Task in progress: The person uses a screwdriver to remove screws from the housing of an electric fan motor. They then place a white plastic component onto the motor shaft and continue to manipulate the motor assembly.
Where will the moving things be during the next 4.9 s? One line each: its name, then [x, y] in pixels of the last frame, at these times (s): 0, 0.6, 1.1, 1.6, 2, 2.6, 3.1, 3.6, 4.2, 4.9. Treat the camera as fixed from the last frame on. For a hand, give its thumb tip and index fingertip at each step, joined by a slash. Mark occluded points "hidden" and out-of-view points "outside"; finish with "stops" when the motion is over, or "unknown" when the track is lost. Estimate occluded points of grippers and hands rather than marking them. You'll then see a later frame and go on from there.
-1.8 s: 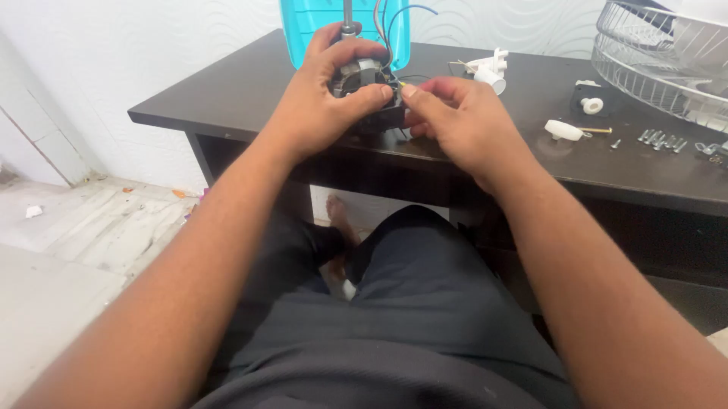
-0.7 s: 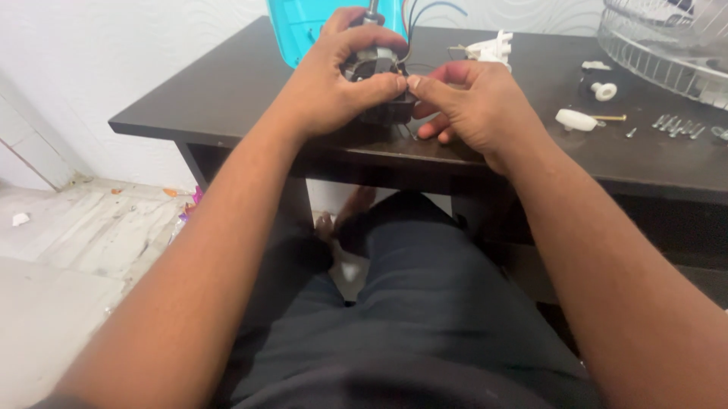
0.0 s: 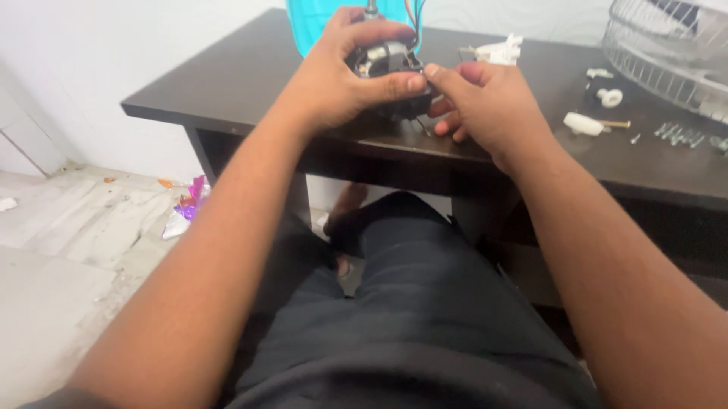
electric fan motor: [389, 70] [394, 84] [394, 84] [396, 91] [397, 90] [399, 92] [400, 89] [396, 91] stops
yellow screwdriver: hidden [428, 76] [440, 78] [436, 98] [440, 99] [442, 101] [443, 104] [442, 98] stops
left hand: [420, 89]/[406, 33] [424, 109]/[415, 54] [422, 124]/[420, 63] [425, 125]/[422, 66] [425, 124]/[422, 65] [425, 127]/[423, 68] [427, 126]/[424, 68] [421, 127]/[417, 66] [421, 123]/[412, 64] [420, 127]/[407, 62]
right hand: [431, 69]/[431, 90] [432, 83]/[432, 95] [425, 92]/[428, 100] [430, 91]/[431, 102] [433, 89]/[429, 99] [429, 97]/[431, 102] [434, 91]/[429, 103] [428, 98]/[430, 100] [436, 93]/[430, 105] [427, 99]/[428, 106]

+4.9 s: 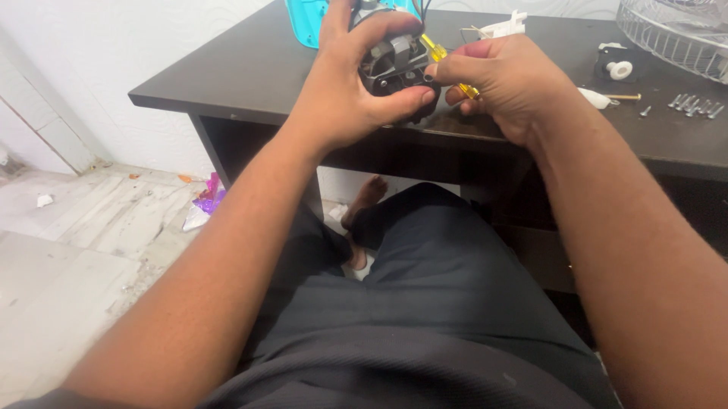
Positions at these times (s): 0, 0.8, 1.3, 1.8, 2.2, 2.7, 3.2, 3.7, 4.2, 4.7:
electric fan motor: [394, 65] [391, 61] [388, 61] [382, 64] [385, 59] stops
yellow screwdriver: [448, 66] [439, 55] [469, 51] [710, 92] [706, 85] [718, 62] [515, 103] [504, 103] stops
small silver screw: [428, 77] hidden hidden hidden hidden [661, 115] stops
left hand: [424, 102]/[408, 28] [422, 94]/[402, 27] [415, 88]/[397, 23] [410, 88]/[391, 27] stops
right hand: [431, 70]/[433, 79] [445, 68]/[444, 72] [443, 65]/[440, 53] [655, 117]/[667, 105] [653, 112]/[666, 102] [669, 88]/[669, 79] [520, 115]/[508, 103] outside [707, 92]/[703, 86] [696, 97]/[698, 91]

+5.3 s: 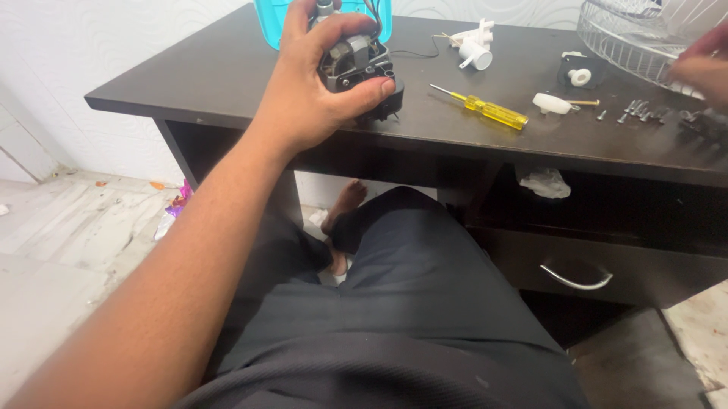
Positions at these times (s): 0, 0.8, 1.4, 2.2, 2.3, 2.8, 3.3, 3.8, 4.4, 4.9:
yellow screwdriver: [483, 108] [483, 108] [483, 108] [483, 108] [483, 108] [483, 108] hidden hidden [480, 99] [461, 86]
left hand: [387, 90]/[366, 31] [383, 87]/[364, 32] [392, 111]/[371, 31] stops
right hand: [656, 93]/[667, 87] [397, 107]/[407, 96] [412, 87]/[424, 82] [409, 61]/[403, 58] [407, 64]/[404, 60] [405, 68]/[407, 53] [402, 64]/[404, 67] [402, 57]/[407, 65] [479, 98]/[501, 95] [453, 87]/[465, 76]

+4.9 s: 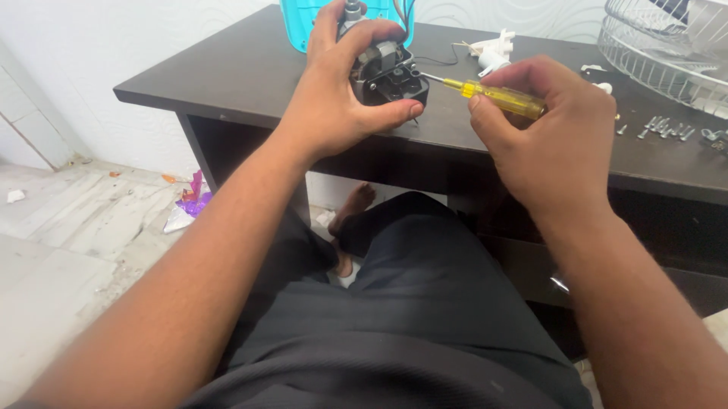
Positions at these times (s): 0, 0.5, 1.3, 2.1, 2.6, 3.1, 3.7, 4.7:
yellow screwdriver: [487, 94] [482, 101] [476, 99] [461, 93] [448, 96] [468, 98] [462, 95] [472, 93]
left hand: [412, 115]/[394, 39] [413, 115]/[393, 39] [411, 113]/[393, 36] [414, 114]/[393, 36] [412, 117]/[395, 43] [420, 130]/[395, 40] [423, 115]/[393, 44] [425, 113]/[394, 42]
right hand: [475, 95]/[487, 85] [469, 100]/[488, 91] [468, 104]/[482, 96] [474, 84]/[482, 89] [462, 91]/[459, 107] [473, 92]/[484, 86] [464, 83]/[467, 101] [479, 89]/[480, 101]

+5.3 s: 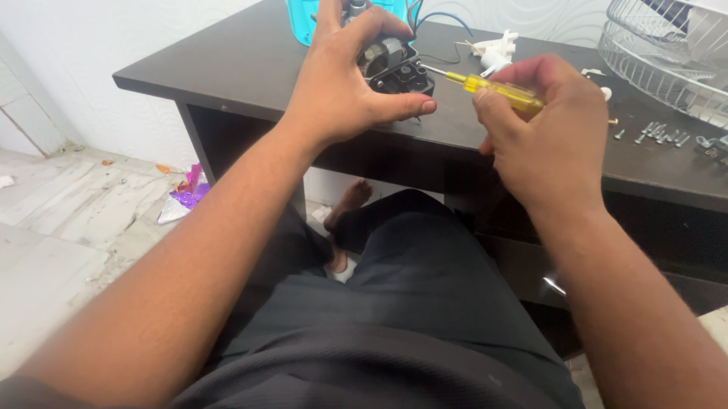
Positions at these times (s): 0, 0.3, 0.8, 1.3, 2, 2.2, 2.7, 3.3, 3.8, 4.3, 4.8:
yellow screwdriver: [485, 87] [474, 90] [480, 87] [480, 92] [481, 91] [477, 88] [469, 83] [465, 87] [457, 100] [440, 111] [440, 110]
left hand: [427, 109]/[398, 37] [426, 112]/[397, 40] [425, 113]/[397, 37] [408, 116]/[399, 26] [404, 116]/[397, 36] [404, 112]/[396, 35] [399, 109]/[393, 39] [398, 111]/[390, 39] [367, 101]/[387, 22] stops
right hand: [485, 95]/[496, 92] [478, 78]/[494, 93] [485, 85]/[505, 95] [475, 109]/[508, 88] [479, 97]/[509, 88] [486, 91]/[495, 101] [487, 76]/[479, 105] [483, 77]/[466, 112] [469, 101]/[470, 95] [437, 120]/[444, 91] [436, 116]/[443, 89]

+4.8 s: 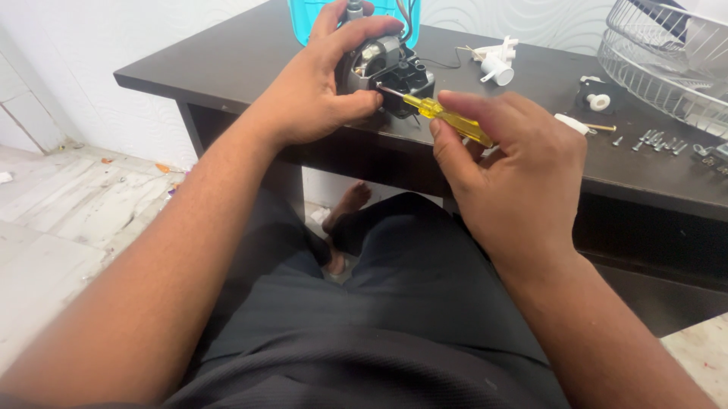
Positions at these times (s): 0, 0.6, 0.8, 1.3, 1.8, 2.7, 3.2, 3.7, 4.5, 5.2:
electric fan motor: [384, 70] [386, 72] [386, 71] [389, 71] [393, 74] [394, 73] [394, 66] [394, 70] [400, 74] [406, 86]
yellow screwdriver: [441, 115] [431, 110] [440, 120] [432, 115] [442, 116] [448, 109] [449, 105] [453, 112] [450, 126] [460, 127]
left hand: [371, 104]/[393, 26] [372, 104]/[393, 27] [373, 109]/[393, 27] [379, 126]/[399, 28] [381, 124]/[401, 32] [398, 127]/[401, 38] [401, 131]/[395, 29] [402, 128]/[395, 28] [397, 123]/[402, 34] [419, 134]/[421, 42]
right hand: [437, 121]/[444, 94] [442, 103]/[450, 104] [439, 134]/[466, 110] [443, 117]/[463, 118] [456, 113]/[465, 125] [464, 99]/[466, 119] [458, 109]/[476, 109] [452, 120]/[483, 99] [444, 136]/[476, 114] [474, 114]/[460, 146]

